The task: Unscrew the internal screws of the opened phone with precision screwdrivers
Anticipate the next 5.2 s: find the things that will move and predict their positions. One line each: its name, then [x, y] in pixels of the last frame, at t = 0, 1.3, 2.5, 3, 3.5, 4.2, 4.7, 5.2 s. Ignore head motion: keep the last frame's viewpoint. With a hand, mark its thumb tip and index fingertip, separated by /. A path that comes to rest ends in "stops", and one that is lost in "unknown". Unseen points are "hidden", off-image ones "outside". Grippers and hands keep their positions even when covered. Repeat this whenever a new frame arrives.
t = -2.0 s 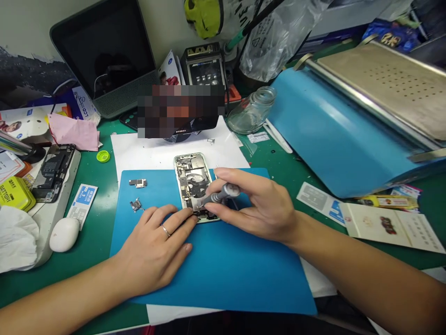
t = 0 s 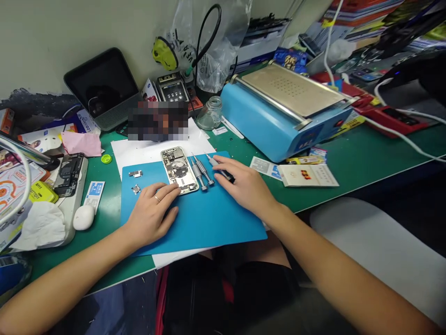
silver precision screwdriver: [219, 168] [207, 174] stops
dark gray precision screwdriver: [203, 170] [245, 207] [240, 162] [232, 153] [203, 168] [202, 172] [201, 171] [198, 167]
right hand: [217, 174]/[210, 170] [266, 209]/[256, 208] [230, 164]/[241, 154] [225, 159]/[234, 139] [201, 177]/[197, 155] [199, 179]/[184, 168] [197, 182]/[185, 168] [189, 179]/[182, 163]

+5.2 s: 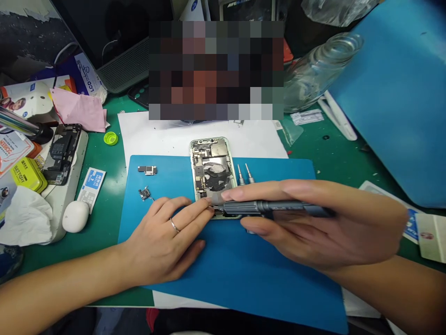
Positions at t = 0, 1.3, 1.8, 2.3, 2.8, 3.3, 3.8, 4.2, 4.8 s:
dark gray precision screwdriver: [270, 207] [264, 203] [267, 192] [258, 198] [249, 199] [241, 206] [225, 221] [223, 217] [227, 212]
left hand: [199, 238]/[218, 211] [201, 241]/[212, 212] stops
right hand: [234, 214]/[238, 196] [236, 209]/[268, 173] [242, 196]/[301, 153] [238, 201]/[259, 182] [235, 203]/[245, 184] [241, 210]/[243, 190] [231, 219]/[224, 217] [230, 220]/[217, 214] [234, 217]/[219, 210]

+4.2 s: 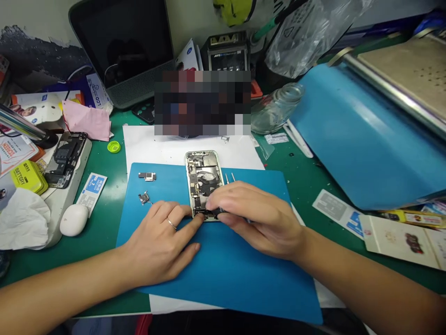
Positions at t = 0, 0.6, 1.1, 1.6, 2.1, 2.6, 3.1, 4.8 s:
dark gray precision screwdriver: [218, 210] [221, 208] [225, 209] [222, 213] [224, 212] [229, 207] [225, 207] [225, 231]
right hand: [223, 216]/[214, 203] [226, 214]/[215, 203] [227, 217]/[219, 206] [231, 213]/[216, 206] [227, 221]/[215, 215] [230, 215]/[217, 204] [225, 215]/[222, 200] [221, 235]/[223, 243]

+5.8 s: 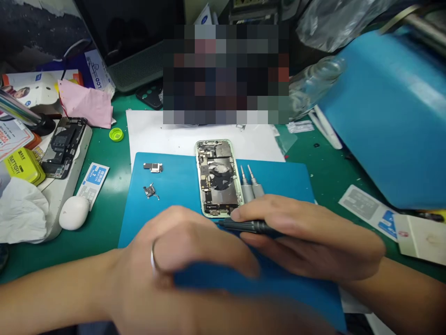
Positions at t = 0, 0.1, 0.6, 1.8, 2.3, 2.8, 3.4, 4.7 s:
dark gray precision screwdriver: [258, 227] [268, 222] [289, 209] [290, 210] [290, 213] [284, 212] [283, 212] [318, 177]
left hand: [207, 259]/[235, 236] [209, 240]/[231, 215] [208, 216]/[220, 209] [210, 217]/[217, 212] [210, 218]/[218, 212] [211, 219]/[215, 216] [210, 219]/[215, 216] [211, 243]/[206, 239]
right hand: [239, 231]/[230, 226] [246, 225]/[251, 214] [256, 214]/[286, 196] [259, 214]/[298, 192] [256, 219]/[311, 186] [252, 220]/[301, 181] [253, 219]/[311, 179] unknown

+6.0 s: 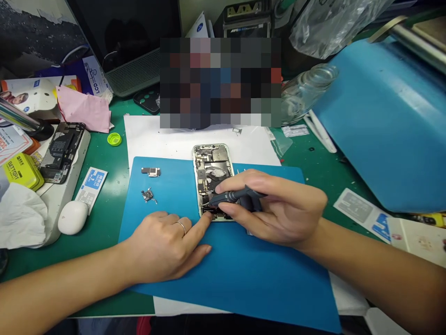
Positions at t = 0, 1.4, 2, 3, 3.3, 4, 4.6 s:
dark gray precision screwdriver: [234, 197] [218, 205] [218, 201] [217, 203] [212, 206] [214, 207] [219, 210]
right hand: [221, 203]/[232, 183] [226, 213]/[216, 207] [223, 208]/[214, 201] [219, 210]/[215, 205] [226, 214]/[212, 215] [219, 216]/[209, 215] [225, 220]/[214, 222]

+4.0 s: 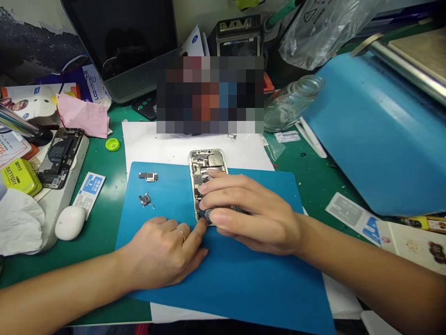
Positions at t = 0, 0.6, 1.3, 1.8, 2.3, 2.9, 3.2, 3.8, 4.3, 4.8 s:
silver precision screwdriver: hidden hidden hidden [249, 203] [249, 203] [249, 203] [249, 203] [251, 218] [320, 317] [305, 268]
dark gray precision screwdriver: [208, 214] [209, 217] [248, 214] [298, 200] [264, 208] stops
left hand: [204, 247]/[204, 226] [206, 248]/[203, 227] [204, 251]/[206, 222] [205, 252]/[202, 217] [199, 243]/[199, 211] [199, 239]/[199, 207] [200, 238]/[199, 207] [198, 235]/[198, 207] [198, 238]/[198, 208] [198, 240]/[198, 210]
right hand: [215, 221]/[204, 221] [220, 225]/[208, 228] [239, 218]/[271, 211] [285, 206]/[284, 200] [278, 234]/[262, 217] [271, 246]/[257, 221] [271, 247]/[255, 220] [263, 257]/[252, 246] outside/[325, 317] [307, 277]/[309, 249]

